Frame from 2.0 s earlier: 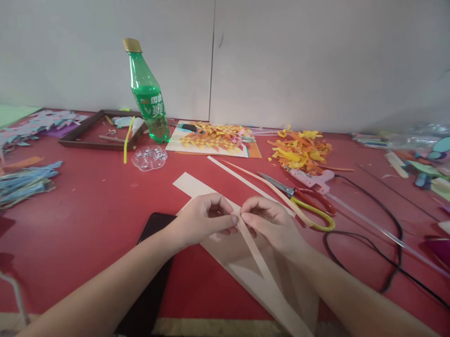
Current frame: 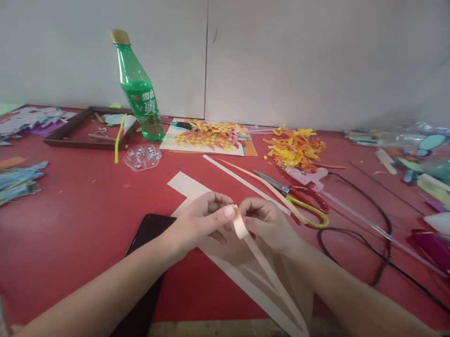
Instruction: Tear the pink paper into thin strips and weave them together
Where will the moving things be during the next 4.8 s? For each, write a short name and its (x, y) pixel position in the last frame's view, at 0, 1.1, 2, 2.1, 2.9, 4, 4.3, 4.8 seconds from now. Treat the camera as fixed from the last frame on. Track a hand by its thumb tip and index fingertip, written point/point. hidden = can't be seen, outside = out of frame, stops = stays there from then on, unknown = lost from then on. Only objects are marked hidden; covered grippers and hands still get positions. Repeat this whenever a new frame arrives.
pale pink folded paper strip: (256, 251) (234, 219) (210, 194) (203, 189) (255, 246) (254, 260) (258, 267) (248, 266)
left hand: (233, 205)/(230, 202) (234, 204)/(226, 208) (204, 177)/(198, 183) (197, 174)/(191, 180) (239, 222)/(231, 220) (230, 208)/(227, 204) (234, 218)/(230, 213) (233, 215)/(232, 212)
right hand: (239, 220)/(243, 222) (240, 222)/(241, 223) (242, 221)/(245, 223) (242, 221)/(245, 222) (242, 211)/(250, 227) (240, 217)/(230, 233) (241, 227)/(234, 234) (236, 229)/(242, 238)

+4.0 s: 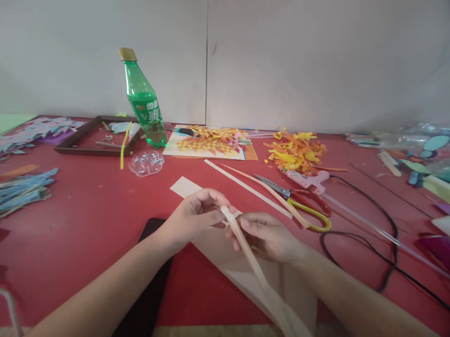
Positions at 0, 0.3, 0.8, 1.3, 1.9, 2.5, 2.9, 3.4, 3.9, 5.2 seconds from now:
pale pink folded paper strip: (253, 262) (257, 269) (248, 269) (246, 259) (246, 268) (239, 271) (238, 269) (238, 267) stops
left hand: (229, 211)/(226, 207) (233, 221)/(229, 216) (233, 218)/(231, 215) (231, 210)/(227, 215) (236, 224)/(232, 226) (234, 224)/(231, 229) (234, 222)/(232, 228) (234, 222)/(232, 228) (235, 219)/(231, 225) (234, 217)/(228, 229)
right hand: (239, 221)/(230, 236) (240, 230)/(234, 237) (236, 232)/(241, 241) (234, 216)/(237, 225) (234, 218)/(237, 222) (234, 223)/(238, 233) (236, 223)/(238, 233) (236, 222)/(238, 232) (237, 221)/(238, 230) (239, 219)/(243, 229)

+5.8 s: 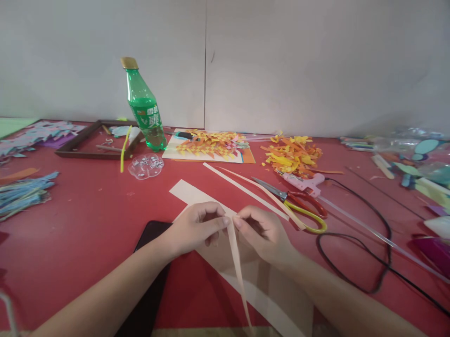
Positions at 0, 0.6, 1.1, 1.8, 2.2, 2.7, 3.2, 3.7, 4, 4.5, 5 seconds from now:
pale pink folded paper strip: (238, 266) (241, 271) (231, 268) (236, 263) (234, 262) (236, 257) (231, 257) (231, 253) (231, 251) (231, 250) (230, 247)
left hand: (231, 219)/(225, 230) (233, 224)/(225, 232) (233, 224)/(225, 232) (235, 226)/(227, 235) (234, 224)/(226, 234) (235, 223)/(227, 233) (236, 231)/(226, 236) (236, 228)/(225, 235) (236, 229)/(225, 236) (234, 226)/(223, 234) (232, 224)/(222, 232)
right hand: (236, 220)/(239, 229) (238, 219)/(238, 231) (236, 226)/(238, 237) (238, 223)/(239, 233) (235, 226)/(241, 236) (238, 221)/(241, 230) (234, 229)/(238, 236) (235, 227)/(237, 232) (238, 221)/(238, 229) (234, 228)/(237, 234) (232, 229)/(237, 240)

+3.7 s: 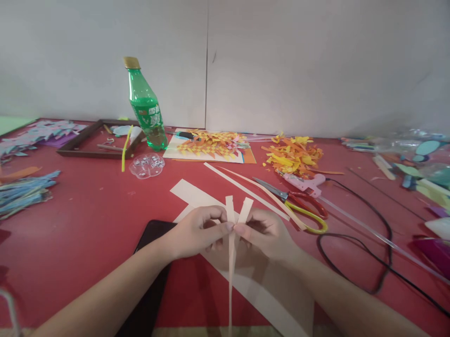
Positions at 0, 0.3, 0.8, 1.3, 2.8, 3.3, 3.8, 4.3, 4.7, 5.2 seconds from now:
pale pink folded paper strip: (232, 253) (231, 250) (231, 249) (231, 246) (230, 242) (230, 241) (230, 239) (231, 237) stops
right hand: (236, 227)/(238, 231) (239, 221)/(238, 229) (235, 227)/(238, 233) (232, 228)/(238, 240) (235, 227)/(236, 234) (233, 231)/(235, 240) (232, 228)/(234, 238) (234, 228)/(235, 235) (236, 228)/(236, 235) (234, 230)/(237, 239)

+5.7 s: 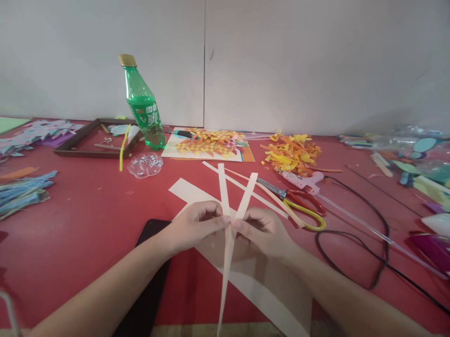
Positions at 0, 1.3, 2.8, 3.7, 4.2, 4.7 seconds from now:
left hand: (232, 218)/(224, 228) (235, 225)/(224, 235) (233, 219)/(233, 228) (234, 223)/(231, 231) (237, 231)/(232, 239) (236, 224)/(230, 234)

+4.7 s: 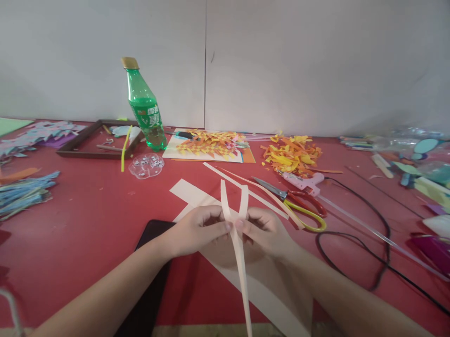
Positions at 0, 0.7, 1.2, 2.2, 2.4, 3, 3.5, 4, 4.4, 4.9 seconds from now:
pale pink folded paper strip: (235, 224) (234, 222) (235, 221) (234, 217) (233, 215) (232, 216) (234, 215) (234, 213) stops
left hand: (236, 224)/(231, 235) (233, 225)/(229, 235) (236, 230)/(230, 240) (238, 235)/(233, 242) (239, 236)/(229, 240) (239, 230)/(239, 238) (239, 232)/(240, 236) (239, 238)/(238, 247) (236, 236)/(233, 248) (236, 230)/(230, 246)
right hand: (235, 222)/(242, 236) (234, 228)/(234, 239) (236, 224)/(241, 238) (234, 229)/(241, 241) (232, 231)/(242, 243) (234, 223)/(242, 234) (232, 228)/(235, 237) (234, 224)/(237, 234) (233, 228)/(238, 238) (233, 224)/(240, 233)

